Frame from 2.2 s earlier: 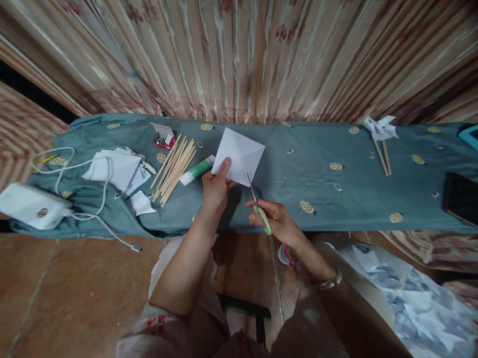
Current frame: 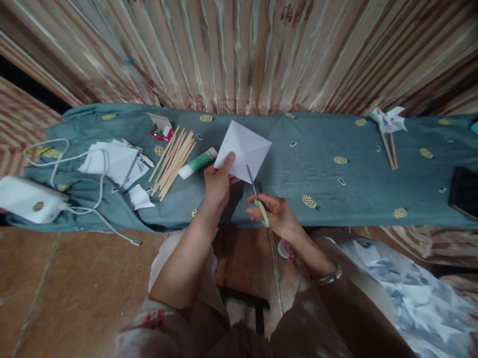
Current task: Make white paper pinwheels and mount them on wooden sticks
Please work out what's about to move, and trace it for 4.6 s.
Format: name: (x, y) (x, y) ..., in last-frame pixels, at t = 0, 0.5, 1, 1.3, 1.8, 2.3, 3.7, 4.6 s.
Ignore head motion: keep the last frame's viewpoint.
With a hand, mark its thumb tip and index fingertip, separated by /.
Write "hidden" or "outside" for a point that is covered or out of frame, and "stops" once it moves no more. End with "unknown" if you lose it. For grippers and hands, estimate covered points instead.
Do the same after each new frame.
white paper square: (243, 151) (244, 153) (245, 155) (246, 156) (247, 157) (247, 156) (262, 176) (278, 170)
green-handled scissors: (255, 196) (256, 195) (256, 195) (256, 194) (256, 195) (256, 195) (313, 169) (315, 164)
left hand: (236, 151)/(233, 156) (238, 153)/(236, 158) (238, 155)/(237, 160) (240, 155)/(238, 161) (241, 157)/(239, 162) (241, 156)/(239, 162) (258, 172)/(253, 173) (291, 199)/(284, 193)
right hand: (244, 209)/(245, 204) (244, 209)/(245, 204) (244, 208)/(246, 205) (244, 208)/(247, 205) (243, 208)/(247, 204) (243, 208)/(247, 204) (289, 179)/(293, 173) (293, 167)/(300, 165)

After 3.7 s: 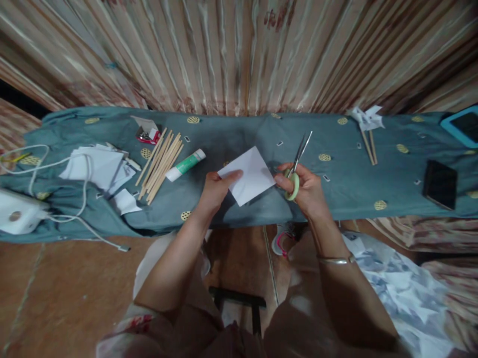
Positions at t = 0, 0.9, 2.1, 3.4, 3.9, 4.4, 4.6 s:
white paper square: (248, 176) (263, 170) (229, 151) (231, 151) (231, 151) (235, 154) (238, 156)
green-handled scissors: (295, 168) (298, 163) (249, 202) (250, 200) stops
left hand: (244, 172)/(240, 174) (276, 198)/(271, 192) (240, 161)/(232, 166) (240, 163)/(233, 167) (239, 167)/(233, 173) (241, 170)/(237, 171) (244, 171)/(238, 172)
right hand: (272, 178)/(278, 172) (276, 166)/(284, 164) (238, 215)/(239, 216) (236, 214)/(242, 213) (236, 212)/(243, 212) stops

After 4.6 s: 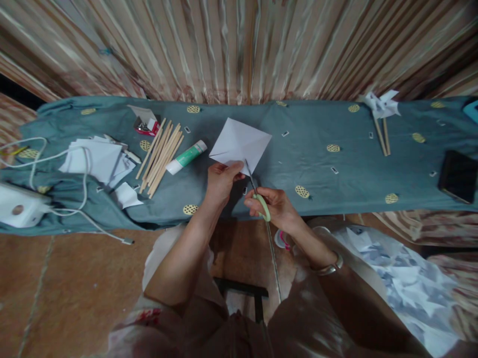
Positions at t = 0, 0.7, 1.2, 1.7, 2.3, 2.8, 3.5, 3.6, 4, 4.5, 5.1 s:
white paper square: (240, 146) (242, 147) (245, 150) (246, 151) (246, 151) (243, 149) (251, 155) (258, 159) (274, 175) (276, 173) (286, 165)
green-handled scissors: (255, 191) (256, 190) (257, 188) (258, 187) (258, 188) (257, 189) (309, 161) (314, 158) (308, 157) (311, 155) (327, 151)
left hand: (247, 163)/(241, 164) (249, 165)/(244, 164) (251, 167)/(246, 165) (252, 167)/(247, 166) (252, 167)/(247, 168) (250, 165)/(243, 164) (248, 171)/(246, 173) (251, 176)/(250, 181) (261, 181)/(261, 187) (264, 180)/(261, 185) (257, 172)/(256, 176)
right hand: (241, 204)/(246, 203) (243, 201)/(247, 203) (244, 199)/(248, 202) (244, 198)/(249, 201) (244, 198)/(249, 201) (243, 199)/(247, 202) (286, 166)/(289, 163) (290, 163)/(292, 159) (284, 162)/(289, 158) (286, 162)/(295, 158) (300, 159)/(309, 154)

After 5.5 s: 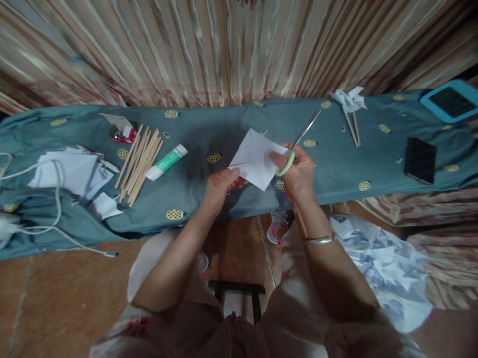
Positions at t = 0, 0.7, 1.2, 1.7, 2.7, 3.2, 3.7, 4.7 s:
white paper square: (258, 159) (214, 151) (212, 149) (212, 148) (211, 148) (209, 147) (209, 149) (216, 152)
green-handled scissors: (294, 147) (244, 182) (229, 193) (228, 194) (228, 195) (229, 195) (230, 195) (233, 193)
left hand: (239, 167)/(242, 177) (215, 157)/(212, 155) (213, 155)/(209, 153) (213, 154)/(209, 155) (212, 154)/(208, 155) (212, 155)/(208, 155) (214, 161)/(209, 158) (219, 163)/(215, 162)
right hand: (270, 152)/(278, 151) (232, 186)/(232, 191) (217, 205)/(222, 210) (216, 207)/(222, 211) (215, 208)/(222, 212) (215, 208)/(223, 211) (217, 210)/(223, 209) (219, 205)/(225, 207)

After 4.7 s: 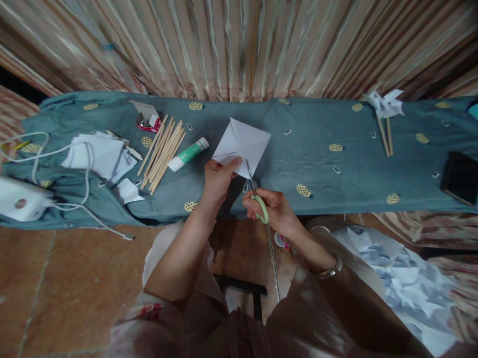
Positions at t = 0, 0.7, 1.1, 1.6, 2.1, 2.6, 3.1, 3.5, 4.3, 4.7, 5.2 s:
white paper square: (241, 147) (244, 149) (246, 150) (245, 149) (243, 148) (244, 148) (267, 167) (274, 167) (276, 170) (280, 168) (287, 162)
green-handled scissors: (255, 191) (255, 190) (256, 190) (256, 189) (256, 190) (295, 170) (318, 149) (317, 147) (315, 149) (322, 149) (332, 147)
left hand: (243, 159)/(238, 157) (246, 161)/(240, 159) (246, 162)/(241, 163) (247, 162)/(241, 161) (245, 160)/(240, 159) (244, 158)/(240, 155) (263, 175)/(262, 170) (272, 180)/(265, 176) (266, 179)/(263, 180) (262, 177)/(257, 186) (258, 174)/(258, 178)
right hand: (240, 202)/(244, 204) (241, 199)/(245, 203) (242, 199)/(246, 202) (240, 200)/(246, 202) (243, 200)/(248, 204) (281, 179)/(280, 180) (291, 160)/(299, 150) (289, 155)/(297, 152) (290, 156)/(297, 153) (296, 154)/(304, 153) (305, 150)/(313, 149)

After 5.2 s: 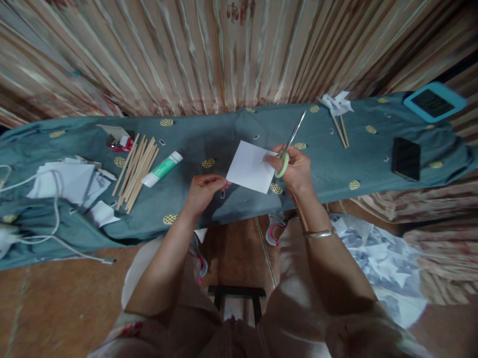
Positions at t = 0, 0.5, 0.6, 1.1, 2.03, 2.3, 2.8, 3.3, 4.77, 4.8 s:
white paper square: (252, 167) (249, 156) (245, 157) (219, 157) (213, 153) (213, 153) (213, 154) (215, 157) (219, 158) (219, 158)
green-handled scissors: (287, 149) (287, 146) (282, 146) (257, 162) (237, 195) (237, 195) (237, 195) stops
left hand: (228, 181)/(229, 185) (241, 174)/(238, 176) (239, 172)/(235, 178) (214, 161)/(213, 167) (205, 157)/(208, 163) (206, 157)/(209, 164) (207, 157)/(208, 163) (209, 158)/(210, 165) (214, 162)/(214, 165) (214, 162)/(214, 165)
right hand: (265, 155)/(274, 153) (264, 149)/(271, 148) (259, 150)/(267, 149) (240, 166)/(243, 168) (226, 211)/(234, 209) stops

